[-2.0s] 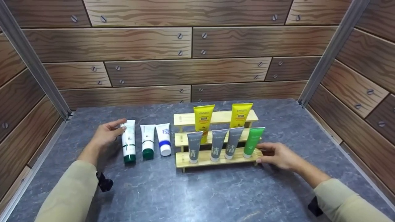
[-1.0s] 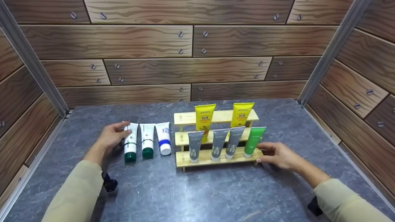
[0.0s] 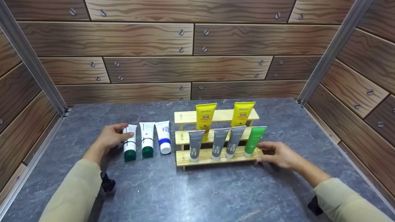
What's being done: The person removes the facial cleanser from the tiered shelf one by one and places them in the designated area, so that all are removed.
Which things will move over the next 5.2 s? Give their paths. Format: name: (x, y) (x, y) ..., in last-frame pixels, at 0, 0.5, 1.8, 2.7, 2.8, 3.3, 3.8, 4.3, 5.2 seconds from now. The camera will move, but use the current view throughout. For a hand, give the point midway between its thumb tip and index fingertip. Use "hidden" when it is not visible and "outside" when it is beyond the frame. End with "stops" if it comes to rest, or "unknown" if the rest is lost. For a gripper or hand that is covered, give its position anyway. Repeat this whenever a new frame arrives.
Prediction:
left hand: (139, 131) (140, 130) (129, 126) (151, 109) (157, 109) (189, 111) (206, 113) (213, 118) (216, 119)

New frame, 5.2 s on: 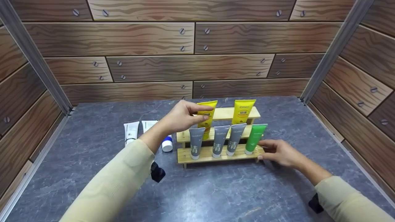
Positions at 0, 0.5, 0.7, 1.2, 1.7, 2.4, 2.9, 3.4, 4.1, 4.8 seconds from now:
yellow tube with orange stripe: (206, 118) (205, 118) (199, 113) (169, 103) (136, 110) (120, 117) (113, 120) (106, 124) (104, 128) (108, 133)
left hand: (217, 117) (213, 115) (207, 111) (177, 99) (145, 104) (127, 106) (120, 108) (113, 111) (111, 115) (115, 120)

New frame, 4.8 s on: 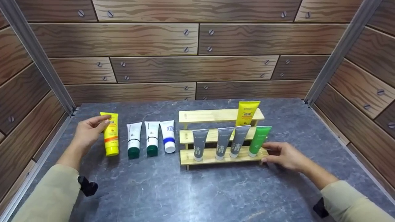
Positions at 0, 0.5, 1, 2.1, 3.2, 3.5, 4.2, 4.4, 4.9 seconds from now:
yellow tube with orange stripe: (111, 134) (114, 138) (116, 140) stops
left hand: (118, 120) (121, 126) (123, 127) (125, 131) (125, 131) (122, 130) (128, 113) (140, 106) (182, 97)

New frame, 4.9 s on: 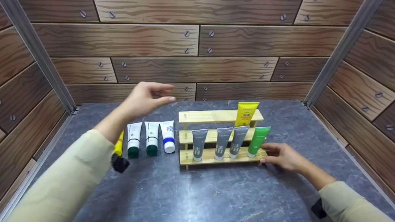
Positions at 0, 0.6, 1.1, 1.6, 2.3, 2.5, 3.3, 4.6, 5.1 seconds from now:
yellow tube with orange stripe: (244, 117) (244, 117) (244, 117) (244, 117) (237, 116) (233, 115) (210, 97) (135, 101) (111, 111)
left hand: (181, 98) (236, 108) (251, 116) (254, 122) (245, 116) (242, 115) (220, 93) (138, 91) (115, 101)

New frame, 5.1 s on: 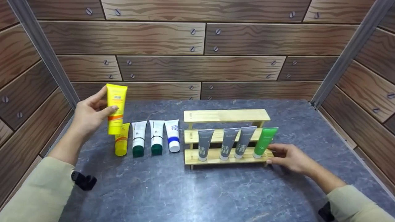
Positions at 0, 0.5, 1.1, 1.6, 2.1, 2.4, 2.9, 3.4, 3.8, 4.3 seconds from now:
yellow tube with orange stripe: (116, 109) (103, 116) (100, 126) (99, 135) (102, 139) (103, 140) stops
left hand: (120, 99) (108, 107) (105, 117) (103, 125) (107, 129) (108, 130) (110, 132) (111, 132) (109, 132) (107, 134)

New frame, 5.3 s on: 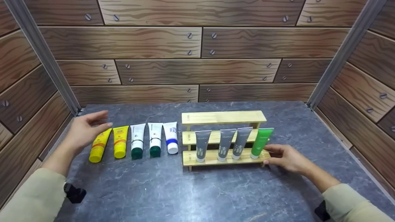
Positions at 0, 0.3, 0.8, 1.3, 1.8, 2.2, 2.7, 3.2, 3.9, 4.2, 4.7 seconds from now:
gray tube with white cap: (202, 146) (202, 146) (202, 146) (202, 146) (202, 146) (202, 146) (202, 146) (200, 145) (180, 148) (169, 151) (166, 159)
left hand: (119, 120) (142, 120) (182, 131) (204, 137) (209, 142) (210, 144) (210, 144) (206, 138) (185, 135) (176, 137) (171, 144)

